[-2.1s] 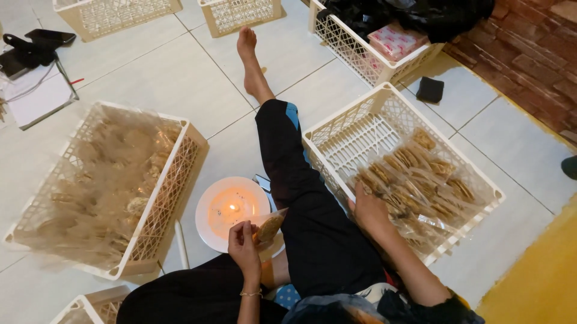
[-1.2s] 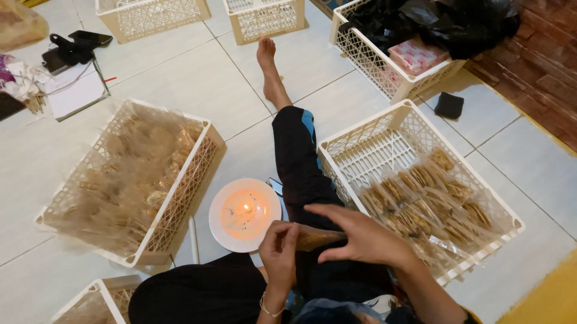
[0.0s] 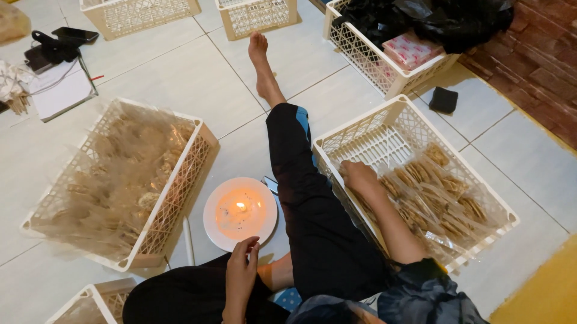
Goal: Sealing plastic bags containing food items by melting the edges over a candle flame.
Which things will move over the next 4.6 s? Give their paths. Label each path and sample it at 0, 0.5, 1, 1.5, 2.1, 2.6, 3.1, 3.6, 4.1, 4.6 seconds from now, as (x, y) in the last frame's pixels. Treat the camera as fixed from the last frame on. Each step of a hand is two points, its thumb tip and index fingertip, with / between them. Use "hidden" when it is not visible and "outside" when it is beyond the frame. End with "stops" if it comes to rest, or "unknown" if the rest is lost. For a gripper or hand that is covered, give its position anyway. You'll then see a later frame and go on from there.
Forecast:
left hand: (257, 248)/(258, 242) (258, 250)/(259, 244) (260, 249)/(261, 244) (252, 251)/(254, 245) (249, 248)/(254, 243) (248, 249)/(252, 244) (241, 253)/(245, 247) (228, 262)/(231, 255) outside outside
right hand: (350, 180)/(345, 171) (340, 175)/(345, 172) (344, 167)/(350, 162) (342, 175)/(352, 188) (337, 166)/(337, 165) (337, 162)/(339, 162) (336, 160)/(334, 156) (310, 175)/(310, 162) (250, 234)/(243, 219) (234, 287)/(221, 273)

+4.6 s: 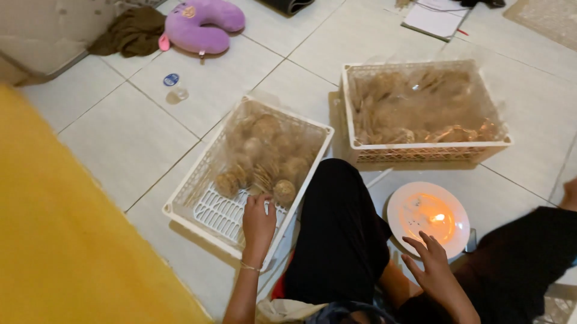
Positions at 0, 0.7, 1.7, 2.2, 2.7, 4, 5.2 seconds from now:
clear plastic bag of round crackers: (231, 181) (232, 174) (376, 211) (438, 239) (429, 244) (430, 254) (444, 268)
left hand: (272, 204)/(271, 199) (257, 184)/(240, 174) (359, 215)/(367, 200) (428, 243)/(444, 236) (431, 240)/(433, 218) (422, 259)/(426, 235) (434, 279)/(439, 252)
right hand: (404, 259)/(405, 240) (391, 251)/(391, 235) (382, 251)/(403, 212) (399, 260)/(428, 230) (402, 264)/(427, 236) (417, 274)/(436, 237) (427, 287)/(434, 258)

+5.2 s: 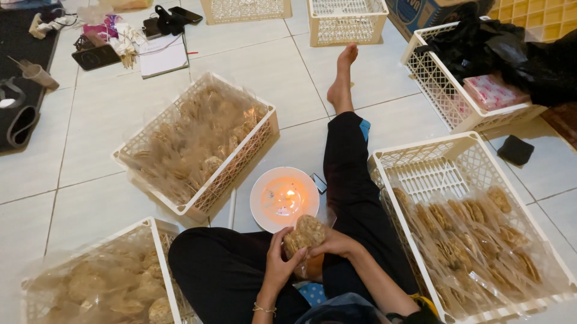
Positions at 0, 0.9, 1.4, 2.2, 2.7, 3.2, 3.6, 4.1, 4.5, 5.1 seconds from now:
left hand: (305, 251)/(293, 229) (301, 250)/(287, 235) (299, 244)/(295, 238) (307, 242)/(295, 239) (311, 242)/(299, 239) (296, 238)/(294, 237) (303, 241)/(297, 240) (304, 243)/(297, 241) (309, 252)/(298, 237) (308, 250)/(297, 232)
right hand: (312, 256)/(300, 231) (307, 243)/(301, 238) (303, 236)/(296, 228) (301, 229)/(302, 224) (301, 227)/(307, 226) (303, 230)/(300, 215) (304, 224)/(302, 220) (305, 224)/(304, 214) (315, 212)/(312, 207) (310, 217)/(309, 209)

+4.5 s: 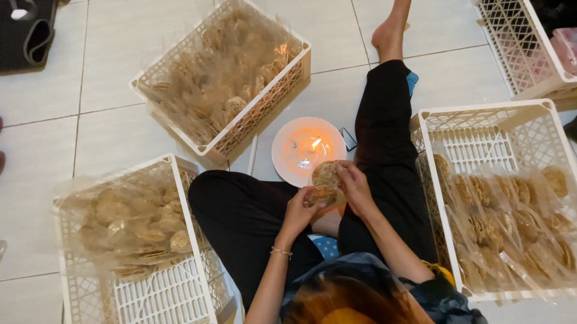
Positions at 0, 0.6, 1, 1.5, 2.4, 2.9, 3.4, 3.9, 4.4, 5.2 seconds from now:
clear plastic bag of round crackers: (325, 181) (326, 184) (326, 182) (327, 181) (320, 190) (322, 188) (320, 187) (318, 194) (320, 193) (315, 191)
left hand: (327, 207)/(317, 191) (326, 205)/(316, 186) (321, 201)/(316, 182) (327, 197)/(319, 193) (319, 200)/(312, 199) (322, 197)/(317, 194) (316, 193)/(312, 185) (313, 190)/(311, 185) (317, 194)/(310, 187) (311, 192)/(307, 187)
right hand: (338, 167)/(335, 162) (333, 172)/(333, 164) (334, 168)/(336, 160) (333, 166)/(335, 160) (327, 175)/(324, 167) (331, 172)/(329, 165) (332, 169)/(330, 165) (327, 171)/(322, 173) (339, 165)/(333, 168) (330, 171)/(325, 172)

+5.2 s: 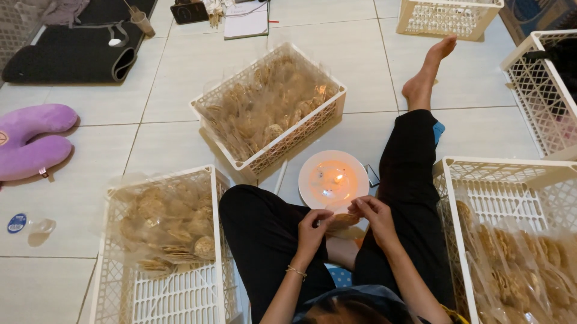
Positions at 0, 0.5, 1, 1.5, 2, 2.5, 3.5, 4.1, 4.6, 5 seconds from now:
left hand: (336, 219)/(333, 214) (329, 214)/(328, 214) (322, 213)/(320, 206) (320, 214)/(319, 205) (317, 213)/(319, 208) (319, 218)/(318, 210) (323, 217)/(323, 217) (339, 216)/(339, 215) (340, 217)/(337, 220) (338, 216)/(335, 219)
right hand: (357, 201)/(352, 201) (358, 202)/(353, 200) (352, 208)/(349, 205) (358, 208)/(351, 206) (349, 218)/(347, 208) (353, 216)/(350, 211) (351, 214)/(347, 210) (350, 214)/(346, 210) (350, 214)/(346, 209) (348, 218)/(344, 209)

